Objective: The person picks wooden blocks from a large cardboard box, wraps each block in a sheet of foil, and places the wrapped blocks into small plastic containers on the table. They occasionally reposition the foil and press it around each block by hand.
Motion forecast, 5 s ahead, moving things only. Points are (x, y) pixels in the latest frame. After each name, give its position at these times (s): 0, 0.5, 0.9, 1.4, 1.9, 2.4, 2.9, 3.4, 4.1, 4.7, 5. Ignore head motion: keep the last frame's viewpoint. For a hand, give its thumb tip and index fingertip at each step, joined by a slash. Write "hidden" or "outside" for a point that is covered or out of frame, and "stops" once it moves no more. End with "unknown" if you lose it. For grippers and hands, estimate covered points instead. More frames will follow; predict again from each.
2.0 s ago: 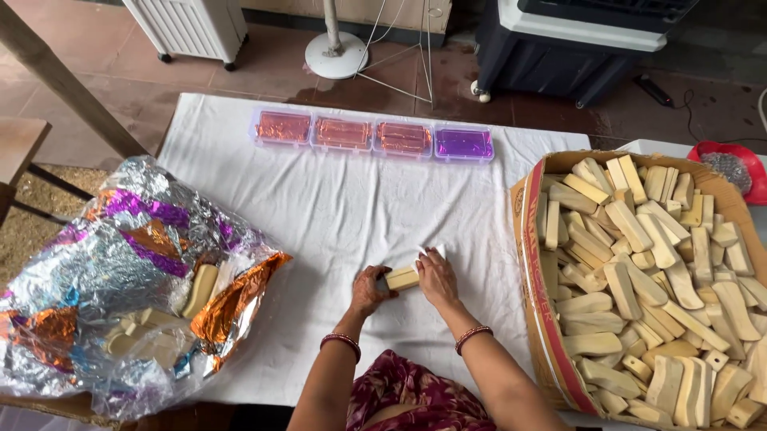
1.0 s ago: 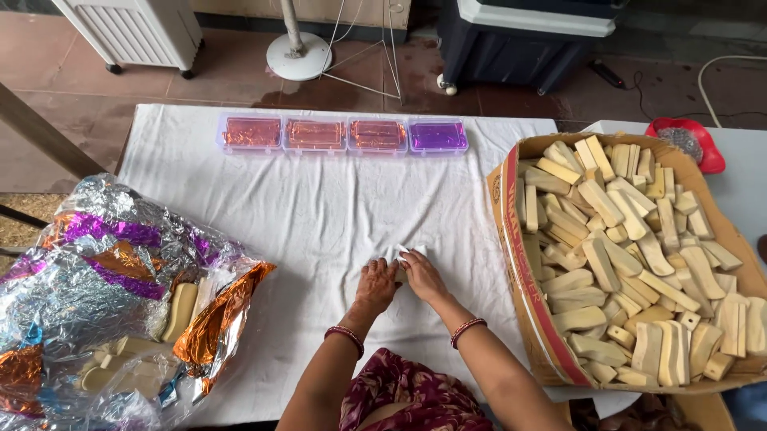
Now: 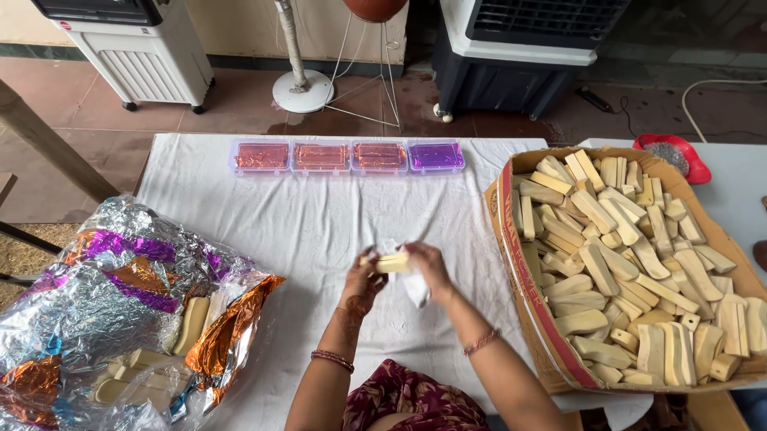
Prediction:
pale wooden block: (393, 262) (378, 257) (379, 262) (374, 258) (369, 253) (379, 270) (389, 286) (394, 292) (379, 283) stops
white wiping cloth: (411, 280) (373, 249) (395, 247) (381, 264) (383, 260) (389, 253) (396, 260) (404, 268) (436, 268) stops
orange and silver foil sheet: (232, 328) (232, 328) (232, 328) (232, 328) (232, 328) (232, 328) (232, 328) (232, 328) (232, 328) (230, 307) (254, 290)
left hand: (375, 263)/(373, 248) (363, 253)/(377, 247) (363, 257)/(378, 246) (365, 256)/(378, 250) (349, 251)/(364, 242) (375, 257)/(387, 248) (381, 264)/(394, 257) (384, 277)/(393, 267) (369, 276)/(351, 250) (259, 295)/(252, 300) (288, 330)/(283, 324)
right hand: (406, 247)/(396, 252) (373, 265)/(363, 250) (385, 257)/(384, 244) (383, 264)/(382, 245) (368, 281)/(368, 267) (365, 274)/(367, 253) (396, 235)/(395, 225) (401, 249)/(396, 248) (384, 279)/(390, 252) (292, 316)/(279, 286) (289, 280)/(273, 277)

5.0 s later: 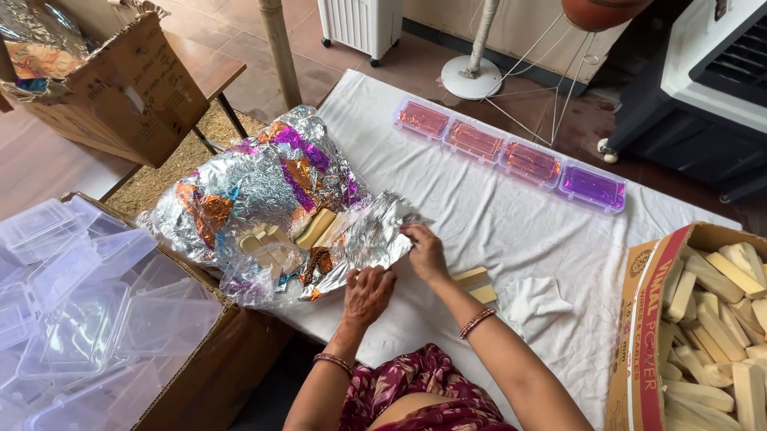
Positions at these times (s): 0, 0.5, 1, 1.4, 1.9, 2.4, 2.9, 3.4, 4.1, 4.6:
pale wooden block: (477, 286) (477, 286) (477, 286) (477, 286) (477, 286) (477, 286) (477, 286) (477, 286) (550, 301) (489, 278)
orange and silver foil sheet: (378, 233) (426, 225) (403, 236) (396, 246) (392, 267) (401, 277) (395, 288) (461, 235) (487, 264) (476, 261)
left hand: (392, 282)/(390, 274) (346, 253)/(346, 247) (332, 238)/(324, 217) (338, 234)/(331, 224) (340, 231)/(348, 228) (345, 240)/(349, 229) (348, 249)/(349, 239) (427, 228)/(426, 221) (487, 320)/(489, 293) (480, 310)/(460, 260)
right hand: (412, 240)/(401, 231) (436, 239)/(456, 232) (379, 259)/(356, 243) (373, 253)/(355, 244) (377, 257)/(361, 233) (390, 261)/(374, 239) (395, 263)/(375, 237) (488, 257)/(506, 217) (544, 321)/(570, 303) (493, 298)/(512, 273)

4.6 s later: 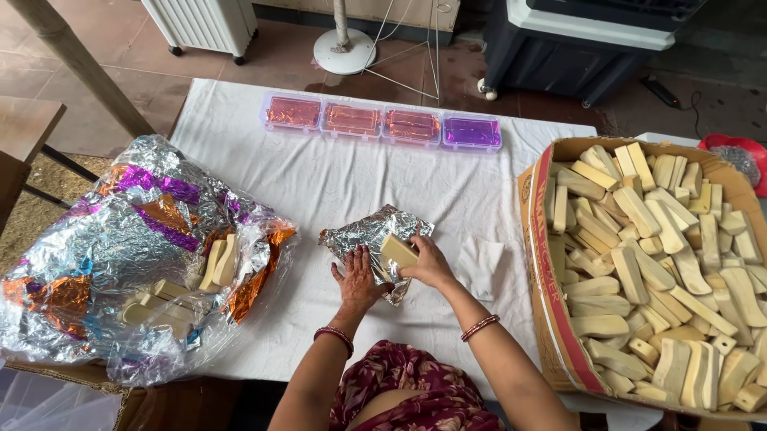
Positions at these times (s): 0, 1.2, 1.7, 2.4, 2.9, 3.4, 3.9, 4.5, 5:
pale wooden block: (399, 251) (387, 261) (393, 253) (392, 248) (382, 259) (384, 257) (384, 249) (384, 248) (385, 242)
orange and silver foil sheet: (375, 243) (380, 239) (392, 243) (383, 242) (384, 239) (383, 240) (383, 239) (381, 236) (384, 228)
left hand: (395, 287)/(363, 246) (378, 271)/(376, 246) (376, 280)/(349, 227) (391, 285)/(365, 230) (379, 270)/(375, 247) (378, 267)/(377, 242) (372, 258)/(377, 227) (372, 257)/(376, 239) (384, 254)/(381, 239)
right hand: (400, 272)/(411, 242) (390, 256)/(396, 253) (392, 264)/(397, 243) (390, 258)/(399, 239) (389, 269)/(387, 245) (390, 267)/(389, 243) (394, 258)/(394, 235) (422, 275)/(406, 272) (419, 225)/(421, 223)

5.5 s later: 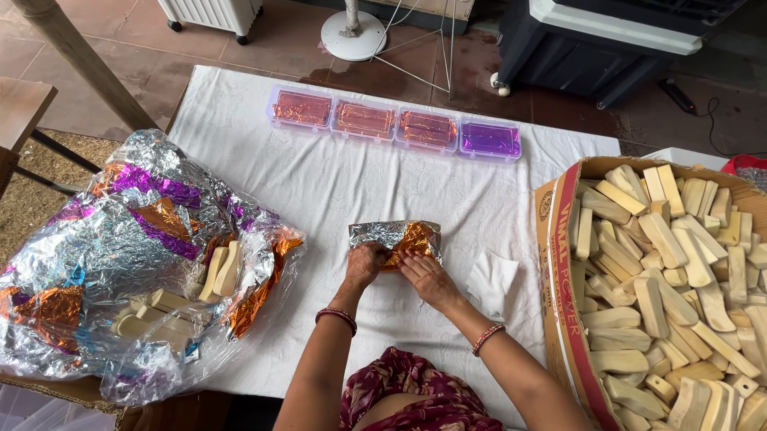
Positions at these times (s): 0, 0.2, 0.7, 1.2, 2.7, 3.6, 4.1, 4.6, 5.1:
orange and silver foil sheet: (397, 244) (398, 242) (398, 238) (397, 242) (383, 243) (384, 248) (383, 245) (379, 243) (376, 246)
left hand: (392, 253)/(387, 253) (391, 250)/(388, 249) (401, 265)/(399, 260) (396, 271)/(397, 254) (396, 271)/(399, 256) (394, 271)/(398, 257) (393, 271)/(397, 257) (392, 273)/(394, 261) (388, 275)/(396, 258)
right hand: (413, 268)/(400, 263) (416, 259)/(400, 250) (405, 275)/(399, 249) (411, 276)/(398, 250) (412, 282)/(410, 268) (387, 186)/(380, 154) (414, 233)/(406, 222) (402, 236)/(397, 232) (373, 223)/(363, 212)

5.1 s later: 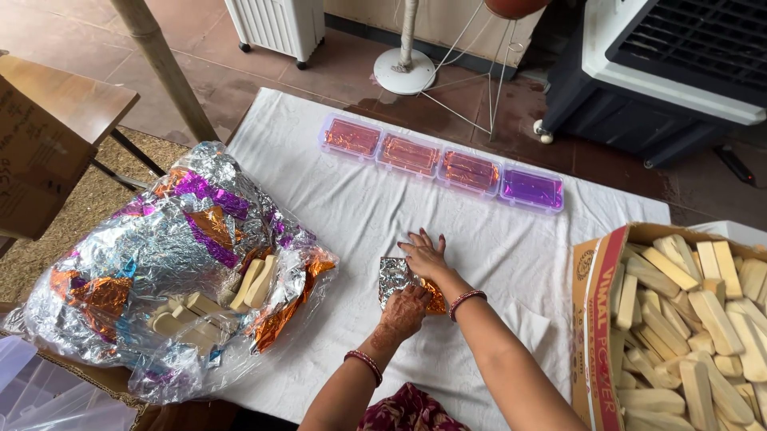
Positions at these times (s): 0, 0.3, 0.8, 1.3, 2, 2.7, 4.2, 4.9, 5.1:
orange and silver foil sheet: (410, 283) (410, 287) (414, 280) (416, 282) (423, 275) (410, 280) (412, 274) (424, 271) (424, 270)
left hand: (417, 313)/(427, 297) (418, 316)/(425, 299) (425, 316)/(429, 289) (428, 312)/(428, 282) (422, 301)/(424, 287) (416, 307)/(426, 289) (423, 295)/(422, 286) (423, 273)/(418, 269) (420, 267)/(416, 262)
right hand: (408, 258)/(399, 245) (374, 200)/(361, 158) (438, 304)/(434, 288) (442, 310)/(434, 291) (435, 300)/(434, 273) (436, 298)/(434, 283) (446, 297)/(433, 277) (436, 280)/(429, 268) (441, 278)/(434, 264)

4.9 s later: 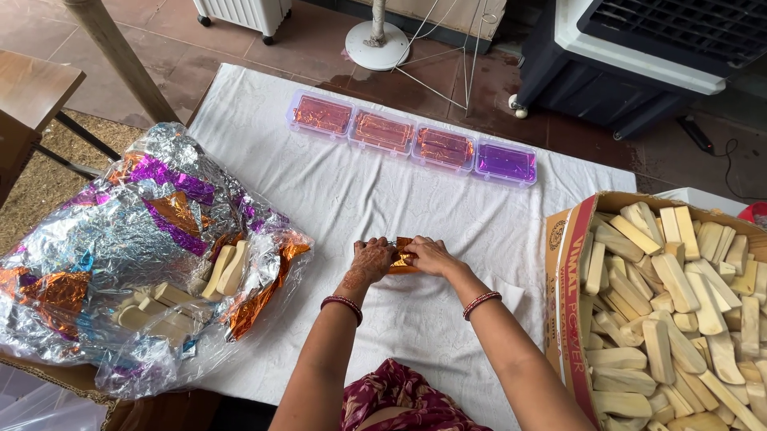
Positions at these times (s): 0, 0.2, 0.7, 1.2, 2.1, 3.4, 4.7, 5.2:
orange and silver foil sheet: (399, 255) (399, 254) (397, 255) (398, 262) (404, 254) (403, 317) (421, 304) (420, 306)
left hand: (398, 257)/(393, 254) (395, 251)/(391, 246) (388, 257)/(387, 248) (392, 269)/(386, 255) (400, 277)/(391, 259) (386, 333)/(395, 313) outside unknown
right hand: (411, 263)/(404, 251) (416, 260)/(409, 247) (415, 258)/(403, 246) (415, 266)/(405, 255) (408, 282)/(399, 272) (412, 327)/(412, 311) (420, 319)/(428, 302) (421, 318)/(428, 298)

